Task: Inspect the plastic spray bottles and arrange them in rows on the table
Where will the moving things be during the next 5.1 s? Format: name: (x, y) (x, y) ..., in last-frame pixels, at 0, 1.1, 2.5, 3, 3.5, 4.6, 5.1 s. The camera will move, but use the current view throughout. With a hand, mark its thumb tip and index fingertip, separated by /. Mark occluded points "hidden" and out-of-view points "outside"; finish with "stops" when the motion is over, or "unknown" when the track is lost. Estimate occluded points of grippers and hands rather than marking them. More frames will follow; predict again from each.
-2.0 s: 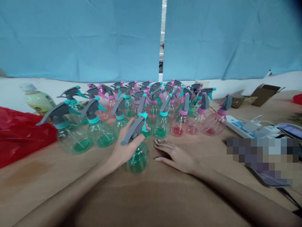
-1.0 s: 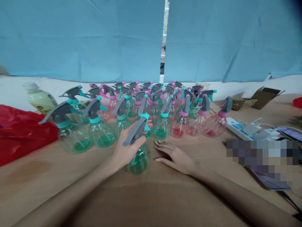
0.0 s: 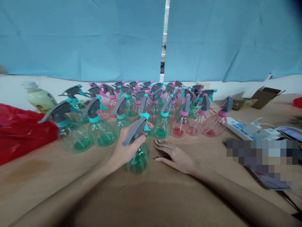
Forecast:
green spray bottle with grey trigger head: (138, 152) (138, 152) hidden (139, 151) (139, 152) (139, 152) (95, 166)
right hand: (158, 161)/(154, 146) (158, 161)/(154, 146) (158, 161)/(154, 146) (158, 161)/(154, 146) (158, 161)/(154, 146) (158, 161)/(154, 147) (137, 165)/(136, 154)

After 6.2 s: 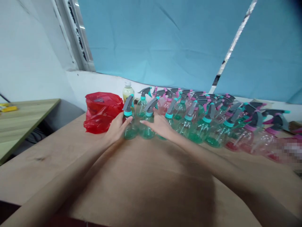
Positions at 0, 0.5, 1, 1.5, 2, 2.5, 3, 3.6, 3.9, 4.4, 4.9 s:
green spray bottle with grey trigger head: (129, 121) (130, 115) stops
green spray bottle with grey trigger head: (148, 121) (147, 129) (180, 147) (223, 154) (217, 152) (216, 155) (214, 154) stops
left hand: (132, 117)/(131, 116) (125, 120)/(125, 114) (170, 152)/(169, 152) (227, 151)/(224, 153) (222, 147)/(220, 142) (236, 143)/(236, 131) (226, 144)/(232, 134) (225, 143)/(228, 143) (225, 141)/(231, 135) (224, 141)/(225, 134) (227, 141)/(227, 131)
right hand: (142, 121)/(153, 108) (142, 132)/(152, 122) (181, 155)/(186, 142) (230, 162)/(228, 151) (226, 161)/(220, 148) (222, 173)/(210, 143) (220, 164)/(209, 150) stops

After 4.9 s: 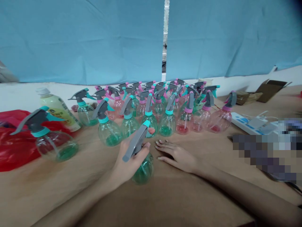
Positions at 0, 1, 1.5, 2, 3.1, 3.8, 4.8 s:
left hand: (149, 143)/(152, 130) (149, 143)/(151, 132) (146, 146)/(150, 145) (147, 146)/(153, 134) (149, 145)/(152, 133) (149, 144)/(153, 136) (150, 144)/(154, 133)

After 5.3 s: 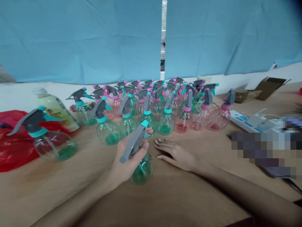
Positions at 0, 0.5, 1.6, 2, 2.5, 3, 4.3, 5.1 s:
left hand: (148, 142)/(151, 131) (148, 143)/(151, 131) (146, 146)/(147, 146) (147, 142)/(149, 130) (146, 143)/(149, 132) (145, 143)/(149, 139) (142, 145)/(147, 145) (152, 143)/(146, 127)

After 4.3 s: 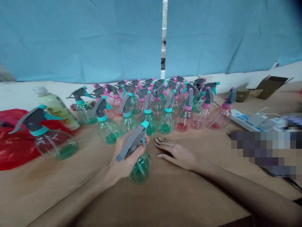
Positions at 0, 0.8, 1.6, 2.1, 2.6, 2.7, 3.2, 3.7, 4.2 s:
green spray bottle with grey trigger head: (138, 160) (142, 157) (131, 160) (75, 151) (75, 140) (75, 139) (76, 136) stops
green spray bottle with grey trigger head: (106, 124) (106, 124) (106, 124) (106, 124) (106, 124) (107, 129) (110, 128) (112, 142) (132, 159)
left hand: (143, 144)/(147, 144) (153, 142)/(146, 126) (139, 164)/(132, 147) (83, 151)/(73, 147) (81, 141)/(70, 134) (81, 139)/(72, 132) (77, 152)/(60, 134) (83, 160)/(89, 146) (141, 145)/(138, 127)
right hand: (160, 157)/(154, 145) (160, 157)/(154, 145) (161, 160)/(155, 149) (136, 148)/(134, 142) (99, 135)/(109, 119) (94, 135)/(107, 116) (95, 135)/(110, 118) (98, 152)/(113, 137) (120, 176)/(136, 148)

